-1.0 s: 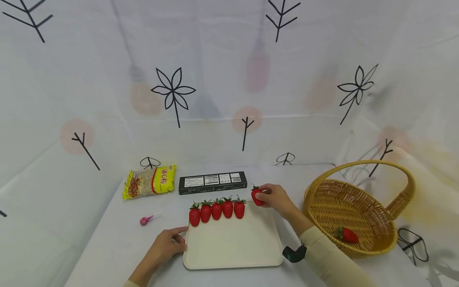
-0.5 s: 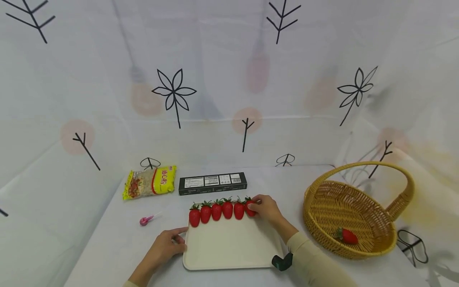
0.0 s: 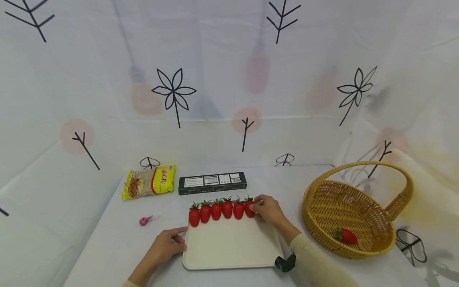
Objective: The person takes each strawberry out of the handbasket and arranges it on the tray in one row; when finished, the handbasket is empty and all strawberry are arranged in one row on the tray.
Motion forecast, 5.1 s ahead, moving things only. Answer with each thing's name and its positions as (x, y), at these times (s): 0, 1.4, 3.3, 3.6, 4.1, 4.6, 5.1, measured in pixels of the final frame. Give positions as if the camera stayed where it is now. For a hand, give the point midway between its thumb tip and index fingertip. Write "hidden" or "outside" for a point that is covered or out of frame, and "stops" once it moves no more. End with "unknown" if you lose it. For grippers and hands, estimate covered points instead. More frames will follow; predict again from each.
red strawberry with green leaves: (347, 236) (347, 236) (347, 236) (346, 238) (338, 235) (332, 232) (332, 231)
right hand: (259, 206) (327, 197) (344, 227) (340, 229) (332, 228) (332, 229) (336, 234)

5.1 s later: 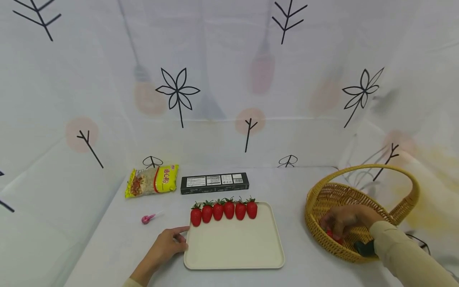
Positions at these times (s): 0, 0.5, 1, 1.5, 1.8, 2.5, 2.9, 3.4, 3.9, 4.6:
red strawberry with green leaves: (335, 234) (332, 228) (332, 210) (342, 212) (338, 198) (284, 186) (268, 198) (263, 208) stops
right hand: (339, 238) (335, 228) (339, 206) (352, 206) (348, 194) (291, 183) (276, 194) (270, 206) stops

